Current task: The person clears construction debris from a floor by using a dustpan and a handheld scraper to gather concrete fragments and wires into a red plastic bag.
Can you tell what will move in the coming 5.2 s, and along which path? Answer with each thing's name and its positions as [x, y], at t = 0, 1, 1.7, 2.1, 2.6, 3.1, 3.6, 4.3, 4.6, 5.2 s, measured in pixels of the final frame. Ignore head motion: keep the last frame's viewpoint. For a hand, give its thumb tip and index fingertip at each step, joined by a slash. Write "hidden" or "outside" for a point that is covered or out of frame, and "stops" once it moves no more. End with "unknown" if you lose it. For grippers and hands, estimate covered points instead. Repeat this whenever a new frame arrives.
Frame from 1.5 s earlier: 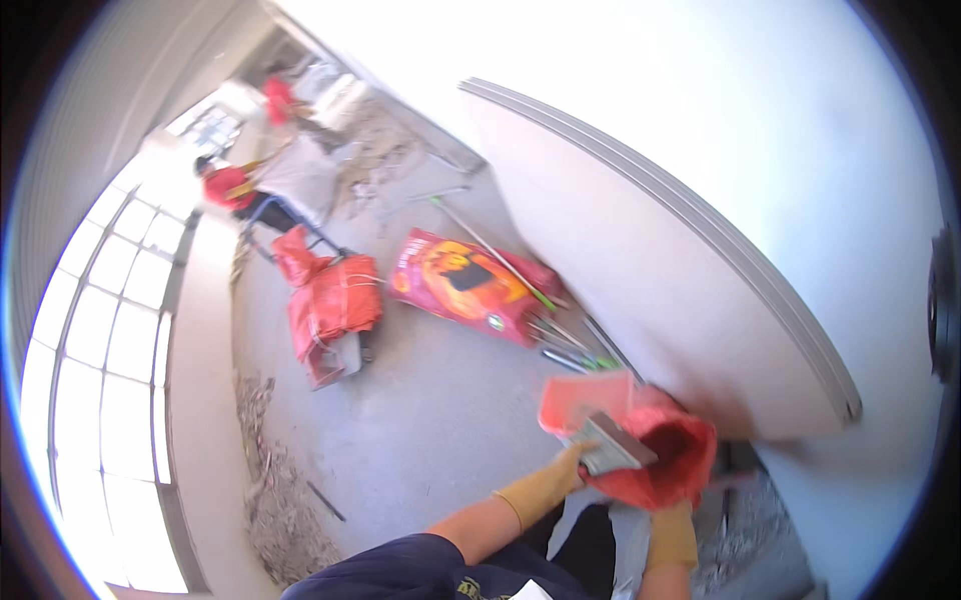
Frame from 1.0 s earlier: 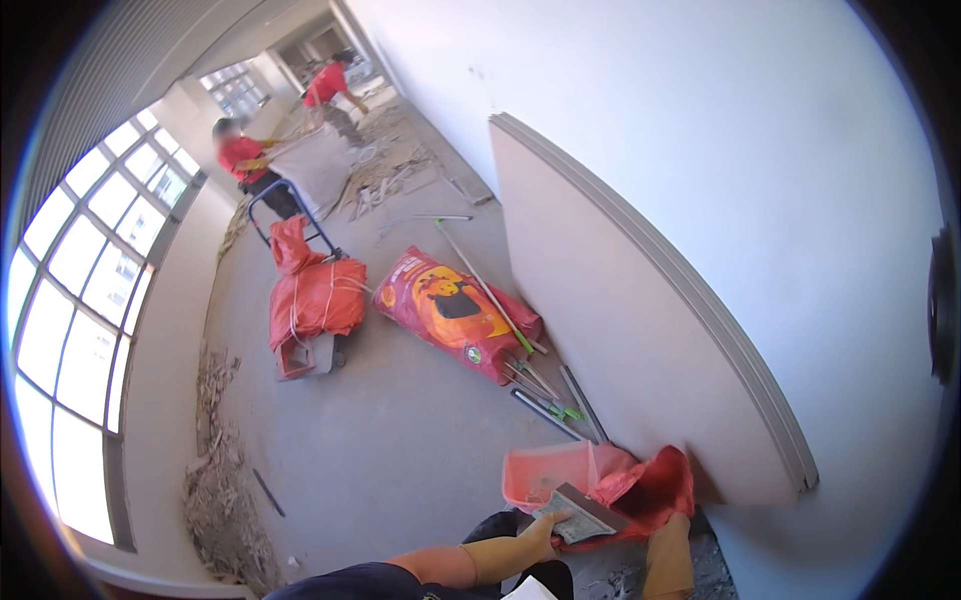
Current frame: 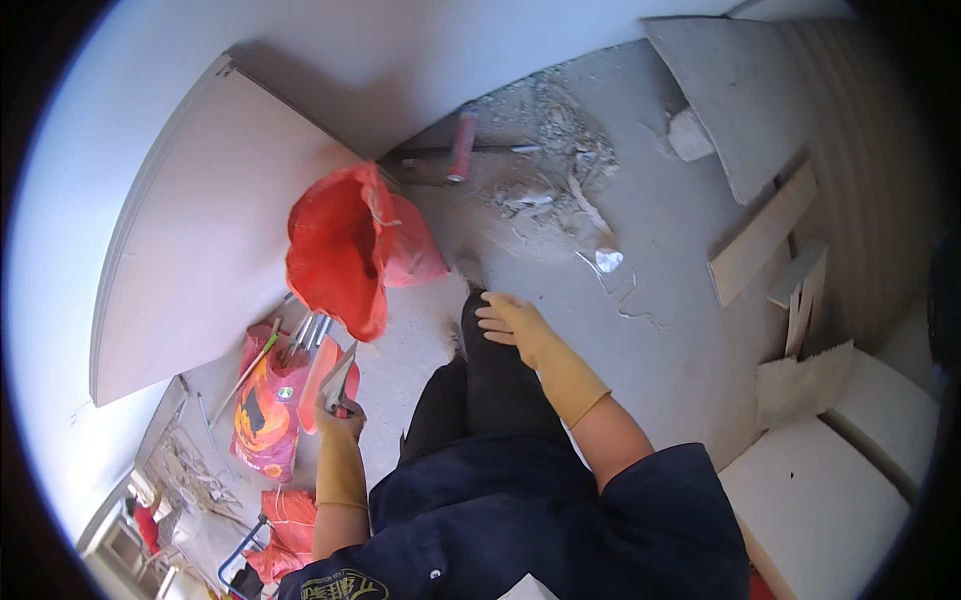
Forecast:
red plastic dustpan: [324, 384] [579, 290] [568, 222] [546, 170] [559, 280] [644, 335] [627, 308] [621, 303] [621, 287] [540, 224]
wide handheld scraper: [339, 378] [592, 341] [587, 280] [597, 219] [641, 204] [622, 231] [615, 216] [612, 209] [612, 205] [592, 179]
left hand: [320, 390]/[328, 386] [580, 337]/[573, 336] [591, 288]/[571, 295] [583, 239]/[575, 247] [578, 302]/[591, 305] [662, 349]/[668, 352] [619, 308]/[625, 306] [641, 318]/[649, 324] [643, 300]/[651, 303] [547, 225]/[556, 226]
right hand: [495, 296]/[486, 299] [650, 333]/[643, 324] [601, 363]/[590, 302] [618, 226]/[609, 217] [659, 212]/[651, 205] [637, 236]/[633, 227] [628, 223]/[626, 216] [626, 220]/[625, 213] [627, 215]/[626, 208] [607, 189]/[610, 184]

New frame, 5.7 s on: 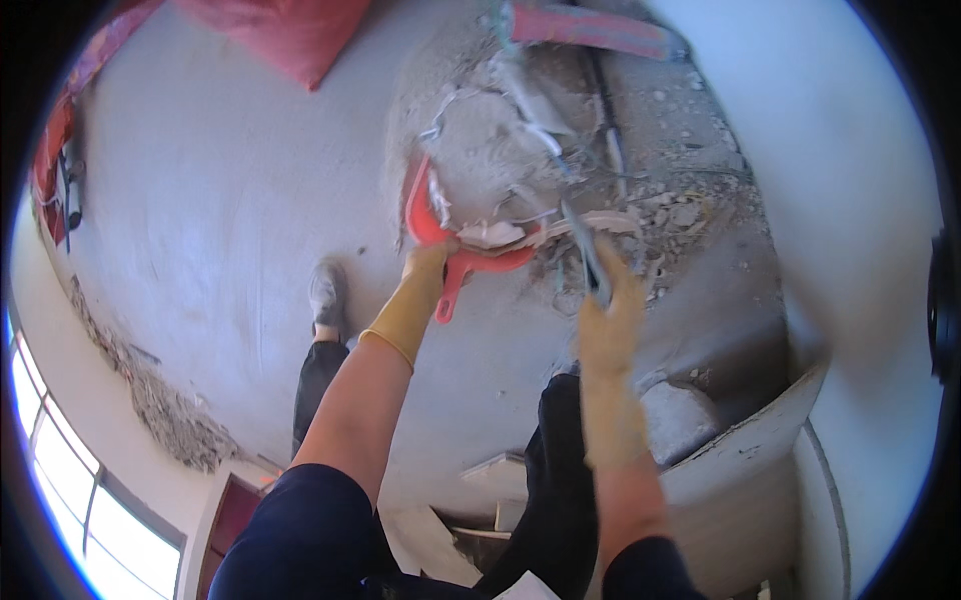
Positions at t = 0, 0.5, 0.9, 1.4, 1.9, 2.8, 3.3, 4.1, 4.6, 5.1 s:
red plastic dustpan: [458, 240] [442, 255] [445, 259] [430, 257] [427, 259] [215, 352] hidden hidden hidden hidden
wide handheld scraper: [586, 250] [553, 26] [517, 94] [465, 173] [669, 195] hidden hidden hidden hidden hidden
clump of concrete debris and wires: [495, 150] [495, 150] [484, 157] [451, 211] [496, 211] [348, 265] hidden hidden hidden hidden
left hand: [454, 242]/[454, 244] [445, 254]/[444, 263] [445, 260]/[443, 259] [445, 256]/[448, 241] [438, 267]/[446, 241] [199, 443]/[233, 391] unknown
right hand: [602, 269]/[604, 239] [576, 43]/[576, 30] [543, 116]/[542, 109] [492, 206]/[491, 191] [653, 197]/[670, 196] [320, 495]/[359, 396] unknown

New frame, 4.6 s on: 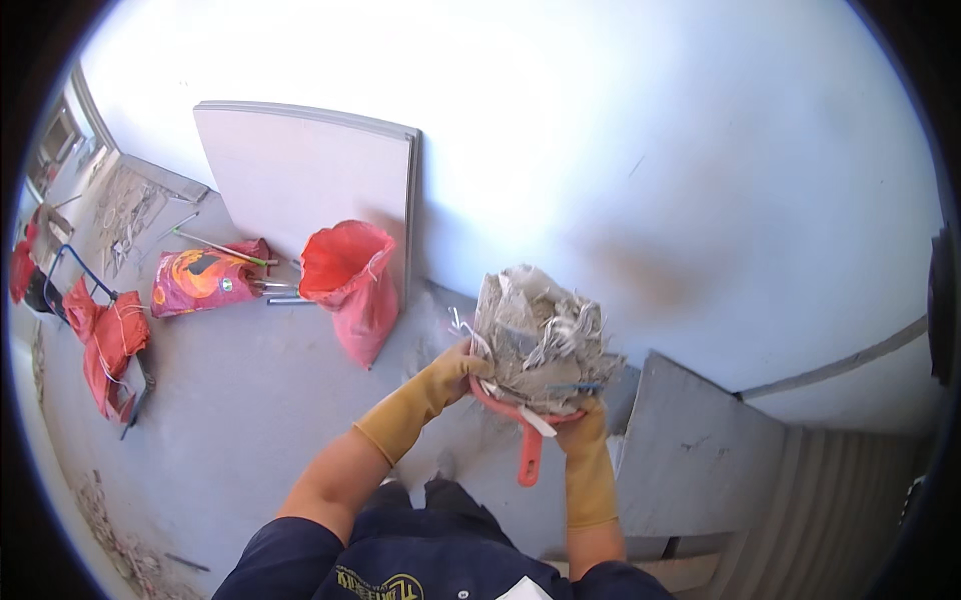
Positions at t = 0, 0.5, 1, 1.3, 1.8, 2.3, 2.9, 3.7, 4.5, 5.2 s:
red woven plastic bag: [353, 282] [353, 282] [353, 282] [353, 282] [437, 309] [445, 301] [452, 302] [442, 326] [427, 334] [427, 334]
red plastic dustpan: [522, 408] [525, 403] [525, 396] [516, 398] [518, 405] [514, 403] [491, 377] [467, 323] [516, 404] [649, 598]
clump of concrete debris and wires: [541, 337] [529, 333] [523, 330] [511, 334] [513, 344] [505, 344] [490, 345] hidden hidden hidden
left hand: [493, 368]/[509, 336] [488, 376]/[499, 350] [426, 368]/[431, 358] [412, 339]/[378, 328] [431, 323]/[431, 327] [447, 314]/[440, 325] [457, 311]/[458, 314] [424, 306]/[432, 308] [416, 370]/[381, 351] [387, 533]/[376, 526]
right hand: [576, 395]/[571, 362] [561, 391]/[565, 359] [567, 383]/[559, 345] [561, 381]/[549, 351] [564, 388]/[555, 359] [556, 387]/[548, 364] [521, 366]/[518, 348] [465, 311]/[490, 287] [543, 382]/[531, 382] [663, 596]/[654, 589]

